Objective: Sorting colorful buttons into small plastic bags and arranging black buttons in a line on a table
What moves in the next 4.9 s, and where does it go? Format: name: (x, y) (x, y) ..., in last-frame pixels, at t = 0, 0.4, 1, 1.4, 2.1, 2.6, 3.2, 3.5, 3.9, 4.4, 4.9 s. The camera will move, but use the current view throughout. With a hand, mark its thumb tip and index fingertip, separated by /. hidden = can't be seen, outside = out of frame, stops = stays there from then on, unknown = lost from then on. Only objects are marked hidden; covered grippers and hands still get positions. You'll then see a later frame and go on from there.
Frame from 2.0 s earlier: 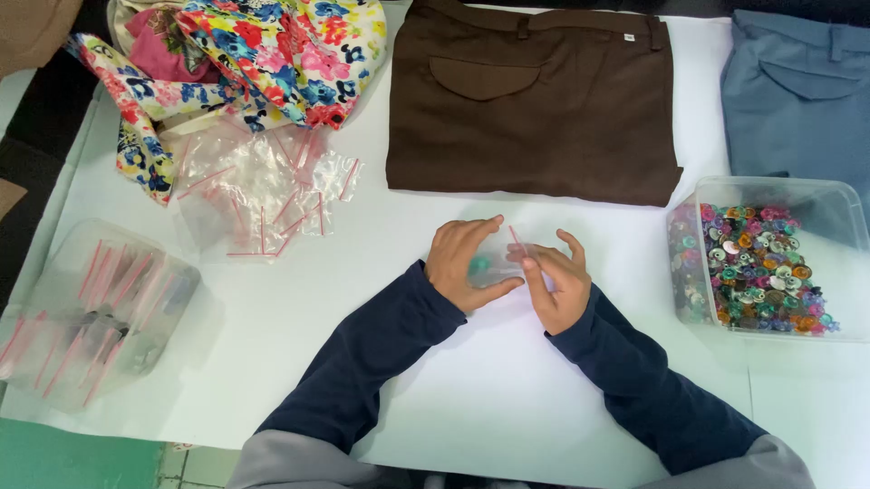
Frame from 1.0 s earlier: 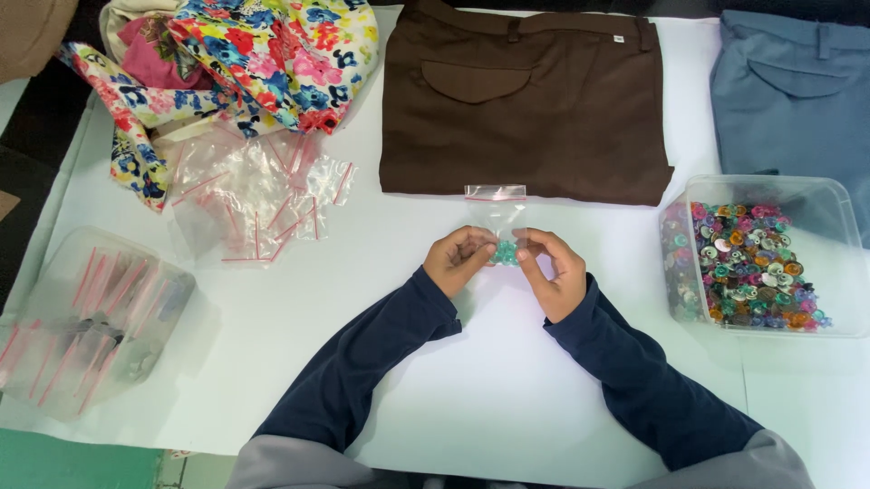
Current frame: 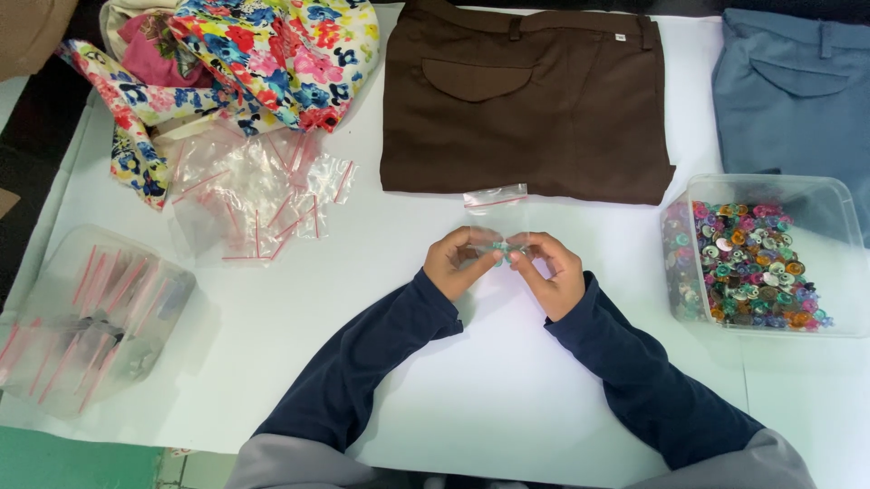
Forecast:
small zip bag of teal buttons: (499, 228) (503, 229) (498, 240) (506, 240) (506, 238) (514, 232) (497, 234) (498, 235) (500, 235) (503, 235) (494, 262)
left hand: (502, 254)/(497, 239) (498, 249)/(494, 242) (500, 252)/(496, 245) (507, 265)/(496, 237) (503, 265)/(502, 240) (499, 255)/(489, 228) (503, 258)/(495, 231) (502, 258)/(496, 233) (501, 258)/(492, 227) (486, 239)/(485, 224) (490, 253)/(493, 244)
right hand: (508, 253)/(509, 242) (515, 248)/(511, 246) (503, 263)/(508, 244) (519, 247)/(517, 244) (516, 251)/(515, 241) (523, 245)/(520, 234) (519, 248)/(518, 233) (513, 250)/(515, 233) (523, 245)/(517, 236) (529, 240)/(520, 236) (521, 252)/(514, 253)

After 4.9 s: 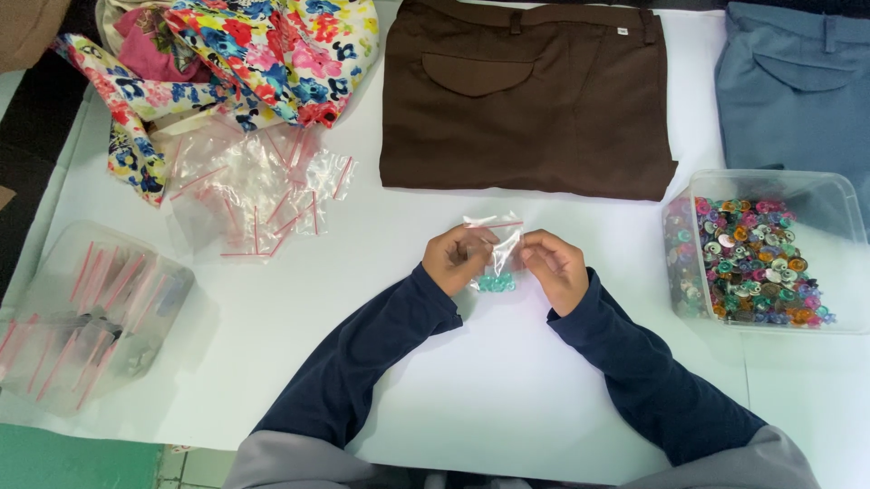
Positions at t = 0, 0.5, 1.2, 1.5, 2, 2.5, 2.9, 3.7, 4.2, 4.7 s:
small zip bag of teal buttons: (495, 258) (502, 268) (501, 268) (502, 272) (503, 282) (504, 282) (492, 279) (172, 344) outside (32, 350)
left hand: (490, 249)/(494, 240) (487, 236)/(488, 235) (491, 239)/(488, 235) (493, 244)/(491, 245) (503, 252)/(499, 252) (502, 254)/(496, 252) (494, 248)/(487, 244) (180, 344)/(169, 342) (86, 393)/(73, 390) (79, 360)/(62, 363)
right hand: (522, 248)/(514, 250) (518, 242)/(516, 238) (525, 238)/(525, 241) (513, 245)/(514, 240) (505, 251)/(506, 249) (503, 250)/(504, 247) (491, 267)/(493, 244) (185, 327)/(176, 320) (3, 320)/outside (53, 324)/(30, 315)

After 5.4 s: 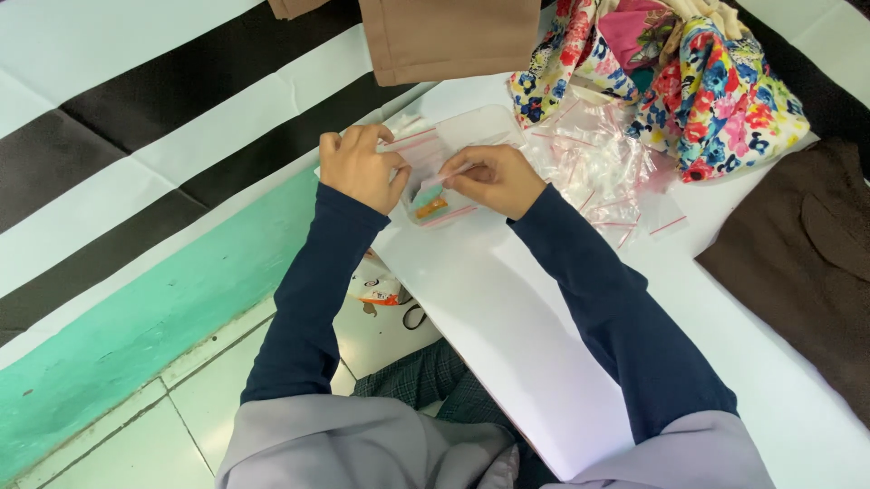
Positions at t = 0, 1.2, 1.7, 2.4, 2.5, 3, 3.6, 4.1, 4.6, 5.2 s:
small zip bag of teal buttons: (434, 187) (424, 199) (427, 205) stops
left hand: (402, 168)/(396, 171) (418, 180)/(419, 174) (424, 190)/(417, 184) (416, 164)/(389, 116) (405, 164)/(400, 138) (414, 177)/(414, 156) (402, 173)/(397, 151) (414, 202)/(410, 174) (406, 178)/(409, 174) (406, 178)/(413, 171)
right hand: (448, 180)/(440, 168) (444, 214)/(437, 213) (438, 203)/(435, 200) (456, 203)/(442, 153) (454, 202)/(435, 150) (449, 202)/(429, 145) (440, 207)/(422, 153) (458, 215)/(454, 207) (448, 207)/(443, 202) (439, 196)/(439, 190)

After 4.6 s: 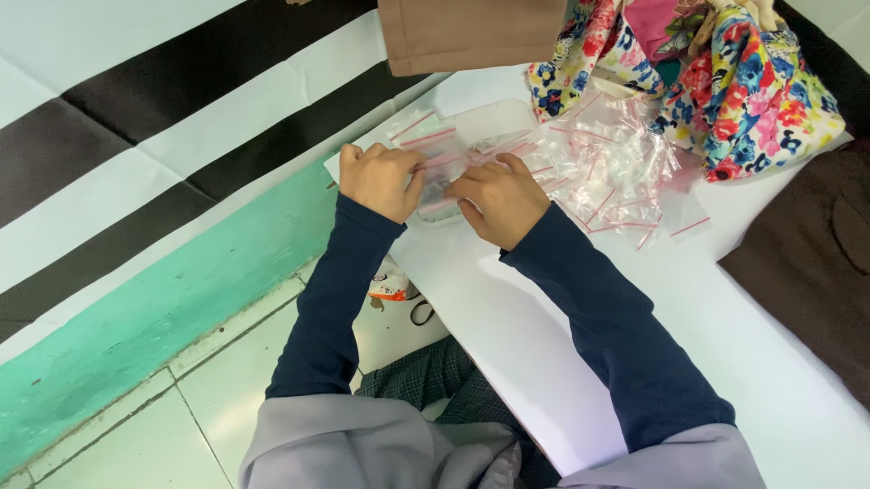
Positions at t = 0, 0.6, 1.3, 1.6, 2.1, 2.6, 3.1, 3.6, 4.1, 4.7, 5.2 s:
left hand: (419, 173)/(422, 169) (420, 174)/(427, 167) (412, 149)/(388, 114) (404, 156)/(403, 145) (409, 153)/(413, 144) (419, 170)/(422, 163) (417, 159)/(423, 139) (414, 159)/(411, 158) (411, 158)/(409, 156) (422, 174)/(432, 156) (418, 131)/(390, 106)
right hand: (462, 204)/(457, 199) (453, 192)/(453, 186) (451, 188)/(450, 172) (455, 192)/(450, 185) (463, 191)/(457, 185) (458, 192)/(444, 146) (464, 196)/(457, 186) (463, 197)/(449, 183) (463, 198)/(449, 185) (464, 189)/(459, 179) (466, 189)/(451, 177)

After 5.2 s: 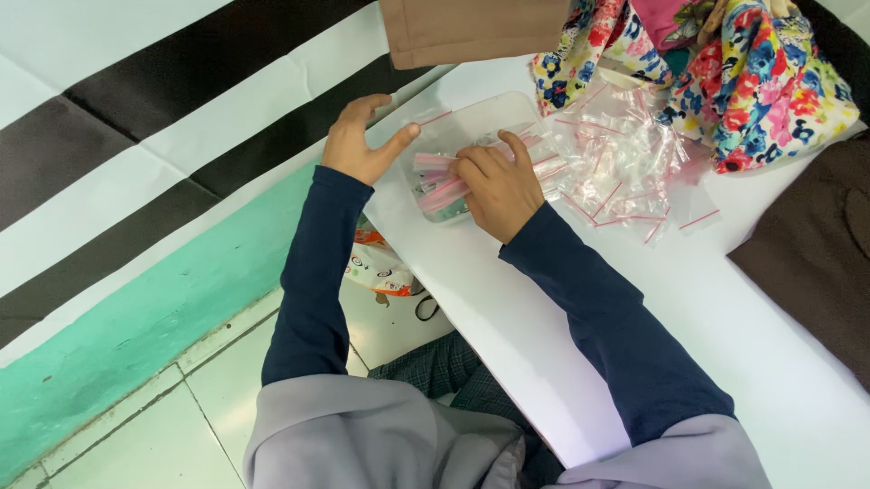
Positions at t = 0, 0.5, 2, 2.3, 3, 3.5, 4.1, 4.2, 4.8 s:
clear plastic tub of filled zip bags: (474, 153) (474, 153) (474, 153) (474, 153) (474, 153) (474, 153) (484, 151) (485, 152) (514, 226)
left hand: (420, 125)/(391, 100) (413, 150)/(418, 147) (476, 215)/(408, 154) (476, 214)/(397, 149) (487, 177)/(491, 158) (474, 180)/(468, 175) (478, 166)/(467, 159) (472, 161)/(462, 146) (514, 221)/(528, 189)
right hand: (469, 183)/(454, 171) (463, 178)/(449, 165) (397, 122)/(429, 160) (429, 93)/(434, 120) (519, 185)/(514, 129) (533, 160)/(527, 154) (556, 143)/(546, 127) (550, 150)/(539, 137) (587, 242)/(578, 207)

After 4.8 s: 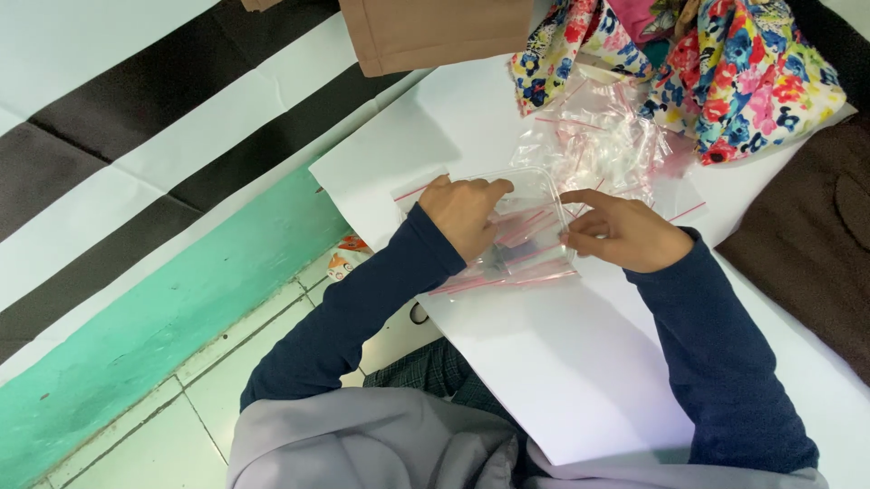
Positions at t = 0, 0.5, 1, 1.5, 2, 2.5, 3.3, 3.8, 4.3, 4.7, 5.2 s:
left hand: (492, 224)/(505, 192) (485, 200)/(485, 198) (491, 222)/(492, 202) (489, 218)/(483, 211) (481, 213)/(478, 212) (480, 210)/(480, 207) (493, 216)/(492, 201) (470, 288)/(452, 224) (445, 259)/(429, 260) (481, 254)/(470, 245) (477, 259)/(476, 251)
right hand: (565, 243)/(556, 207) (540, 238)/(520, 223) (544, 205)/(535, 200) (550, 214)/(544, 204) (542, 221)/(538, 214) (541, 215)/(537, 209) (540, 212)/(536, 201) (496, 282)/(491, 219) (508, 261)/(508, 244) (483, 244)/(489, 239) (494, 255)/(492, 251)

